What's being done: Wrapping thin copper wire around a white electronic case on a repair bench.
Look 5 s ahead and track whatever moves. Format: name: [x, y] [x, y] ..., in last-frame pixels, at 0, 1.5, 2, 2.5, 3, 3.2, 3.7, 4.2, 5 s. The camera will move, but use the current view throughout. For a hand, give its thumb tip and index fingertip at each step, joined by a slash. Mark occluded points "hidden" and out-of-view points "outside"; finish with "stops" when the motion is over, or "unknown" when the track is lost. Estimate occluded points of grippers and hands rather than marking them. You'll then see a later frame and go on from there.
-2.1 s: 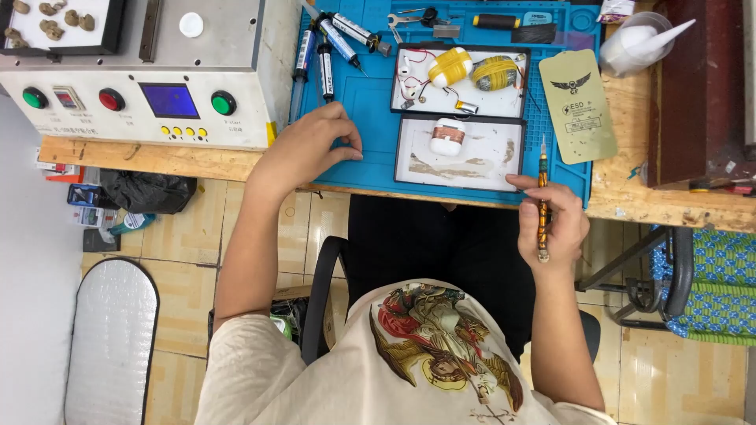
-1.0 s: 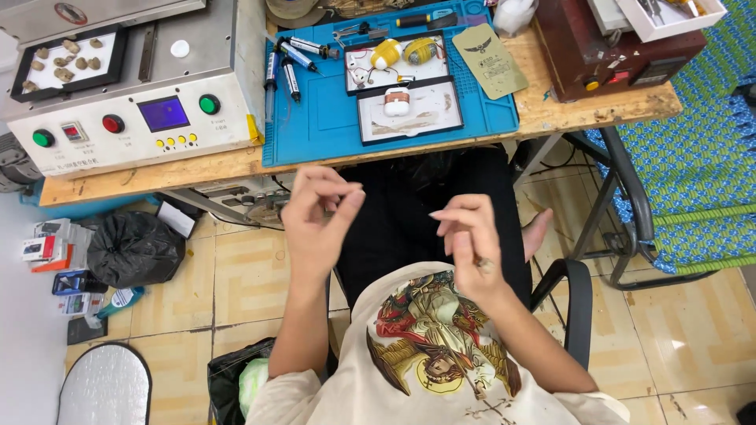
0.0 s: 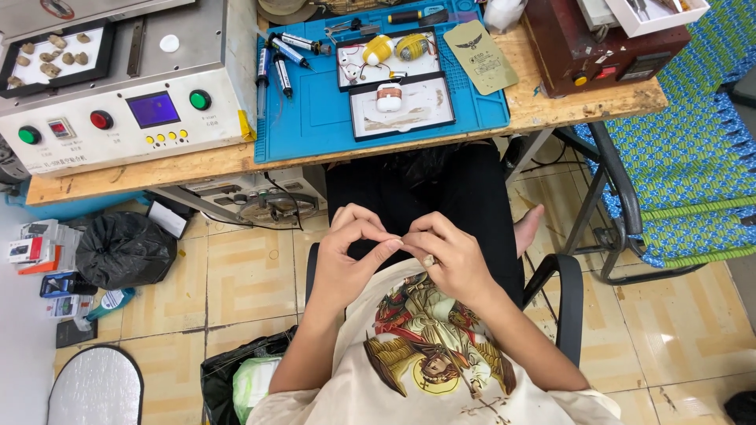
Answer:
orange patterned precision knife: [430, 257] [448, 250] [465, 247] [471, 245] [467, 232] [461, 205] [498, 124] [496, 77] [490, 73]
thin copper wire strand: hidden hidden hidden hidden hidden hidden [420, 139] [417, 91] [419, 83]
left hand: [400, 241]/[397, 239] [414, 231]/[414, 223] [415, 238]/[414, 234] [427, 254]/[427, 246] [427, 243]/[427, 239] [417, 218]/[417, 219] [389, 152]/[387, 155] [360, 118]/[356, 122] [368, 104]/[368, 97]
right hand: [407, 239]/[404, 244] [415, 244]/[413, 244] [423, 246]/[418, 236] [421, 254]/[421, 252] [422, 246]/[425, 240] [419, 221]/[422, 219] [456, 127]/[458, 120] [483, 67]/[481, 58] [477, 67]/[475, 60]

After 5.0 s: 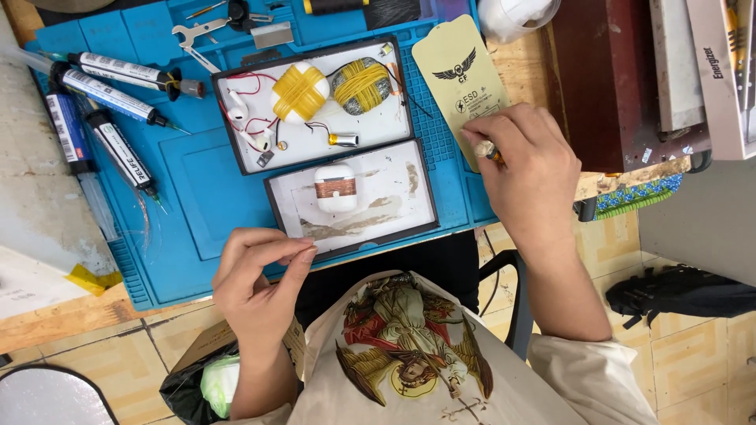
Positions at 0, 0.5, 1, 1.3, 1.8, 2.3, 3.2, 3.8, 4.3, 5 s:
white earbud case wrapped in copper wire: [335, 189] [335, 189] [335, 189] [335, 189] [335, 189] [335, 189] [345, 198] [232, 138] hidden hidden
orange patterned precision knife: [494, 155] [489, 152] [493, 146] [511, 153] [552, 240] [544, 235] [528, 120] outside hidden hidden
thin copper wire strand: [387, 185] [387, 186] [388, 186] [389, 189] [446, 213] hidden hidden hidden hidden hidden
left hand: [311, 241]/[311, 240] [307, 242]/[307, 242] [310, 240]/[309, 238] [305, 241]/[303, 242] [315, 246]/[296, 239] [340, 222]/[317, 177] [362, 223]/[333, 177] unknown
right hand: [473, 132]/[472, 129] [473, 136]/[472, 131] [479, 138]/[476, 129] [473, 133]/[473, 129] [468, 224]/[473, 218] [472, 203]/[486, 199] [469, 127]/[493, 121] outside unknown

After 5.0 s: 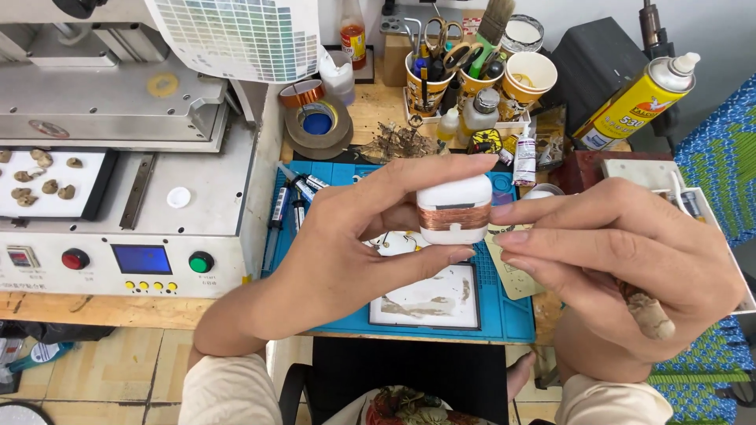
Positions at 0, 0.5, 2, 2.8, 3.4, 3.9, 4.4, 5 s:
white earbud case wrapped in copper wire: [454, 209] [459, 204] [486, 204] [483, 203] [479, 204] [479, 181] [478, 194] [507, 236]
orange patterned precision knife: [630, 295] [629, 306] [687, 244] [711, 240] [706, 245] [678, 245] [662, 265] [676, 302]
left hand: [465, 257]/[478, 162] [464, 254]/[481, 154] [498, 250]/[521, 169] [492, 250]/[512, 167] [477, 252]/[499, 163] [482, 227]/[498, 137] [482, 242]/[506, 140] [504, 290]/[545, 189]
right hand: [516, 258]/[519, 239] [529, 266]/[520, 241] [547, 208]/[567, 204] [582, 203]/[589, 202] [574, 214]/[582, 216] [538, 212]/[555, 210] [526, 241]/[550, 233] [589, 263]/[586, 255]

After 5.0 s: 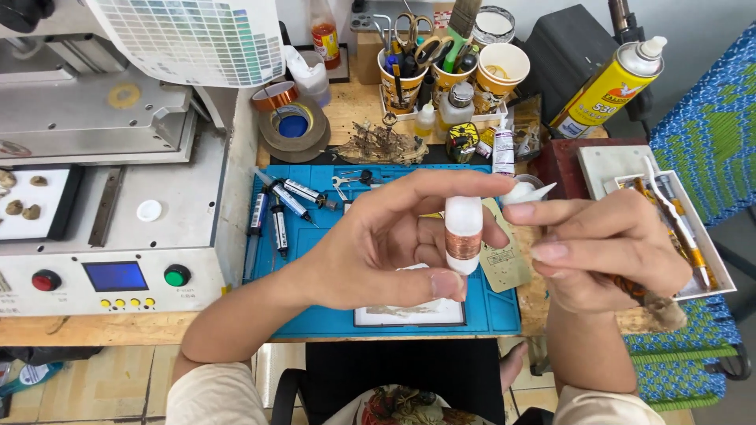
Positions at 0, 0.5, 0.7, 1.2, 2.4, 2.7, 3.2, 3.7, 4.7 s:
white earbud case wrapped in copper wire: [463, 235] [485, 239] [489, 247] [491, 257] [489, 255] stops
orange patterned precision knife: [632, 290] [585, 322] [585, 324] [571, 304] [566, 310] stops
left hand: [460, 290]/[498, 186] [481, 280]/[518, 198] [484, 285]/[521, 210] [486, 295]/[523, 220] [487, 285]/[521, 215] [489, 286]/[522, 220] stops
right hand: [549, 256]/[547, 248] [523, 286]/[518, 269] [517, 283]/[524, 276] [517, 300]/[519, 294] [514, 304]/[516, 303] [513, 305]/[516, 297] [513, 305]/[513, 300] [515, 305]/[511, 296] [524, 308]/[509, 293]

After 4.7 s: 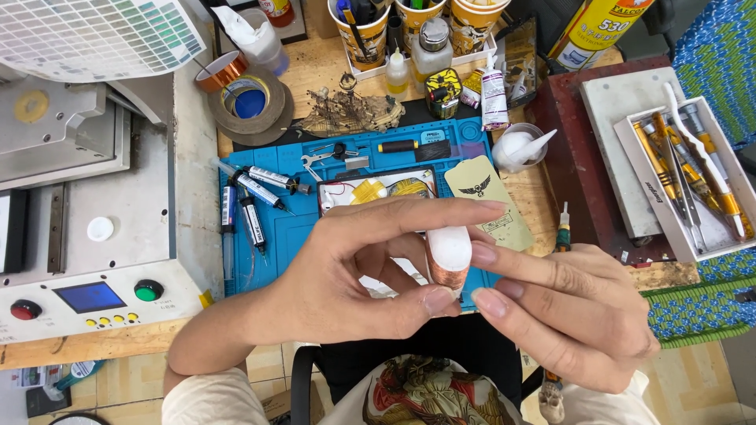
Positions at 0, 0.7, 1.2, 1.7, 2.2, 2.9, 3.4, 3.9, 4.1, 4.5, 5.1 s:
white earbud case wrapped in copper wire: [449, 260] [440, 238] [431, 212] [442, 221] [455, 236] stops
orange patterned precision knife: [558, 307] [572, 302] [532, 258] [556, 272] [568, 270] [579, 299] [574, 306] [570, 309] stops
thin copper wire strand: hidden hidden hidden hidden [565, 167] [590, 183] [592, 193] [593, 197] [593, 199] [595, 199] [597, 204]
left hand: [452, 297]/[488, 212] [441, 271]/[474, 194] [438, 242]/[460, 168] [449, 252]/[472, 181] [461, 266]/[482, 195] [454, 268]/[478, 180] [454, 272]/[474, 184] [451, 267]/[475, 184] [449, 266]/[476, 184] [450, 264]/[474, 187] [459, 259]/[473, 176]
right hand: [510, 309]/[489, 296] [477, 293]/[516, 250] [434, 295]/[485, 210] [459, 255]/[465, 240] [469, 265]/[484, 252] [476, 279]/[504, 264] [472, 281]/[503, 263] [472, 280]/[500, 264] [474, 281]/[499, 264] [471, 278]/[497, 263] [470, 276]/[502, 264]

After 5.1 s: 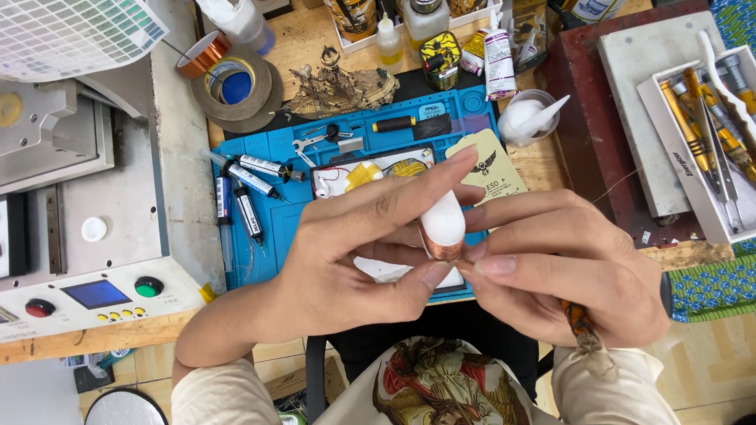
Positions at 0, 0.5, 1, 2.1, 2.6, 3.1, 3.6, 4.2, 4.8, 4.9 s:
white earbud case wrapped in copper wire: [443, 229] [443, 191] [428, 189] [491, 294] [495, 286] [494, 288] [442, 243] [410, 174] stops
orange patterned precision knife: [575, 319] [583, 275] [545, 263] [562, 320] [559, 309] [560, 305] [556, 281] [496, 224] [503, 223] [503, 222]
left hand: [447, 258]/[456, 164] [460, 247]/[461, 135] [439, 255]/[433, 169] [511, 290]/[501, 293] [513, 279]/[509, 290] [510, 277]/[507, 291] [478, 247]/[481, 223] [433, 198]/[433, 136] [436, 215]/[433, 148] [439, 217]/[434, 145]
right hand: [463, 273]/[495, 263] [525, 229]/[543, 232] [509, 231]/[515, 230] [509, 295]/[518, 280] [502, 296]/[512, 279] [498, 293]/[511, 276] [506, 240]/[523, 234] [493, 194]/[497, 203] [496, 200]/[502, 199] [493, 204]/[502, 196]

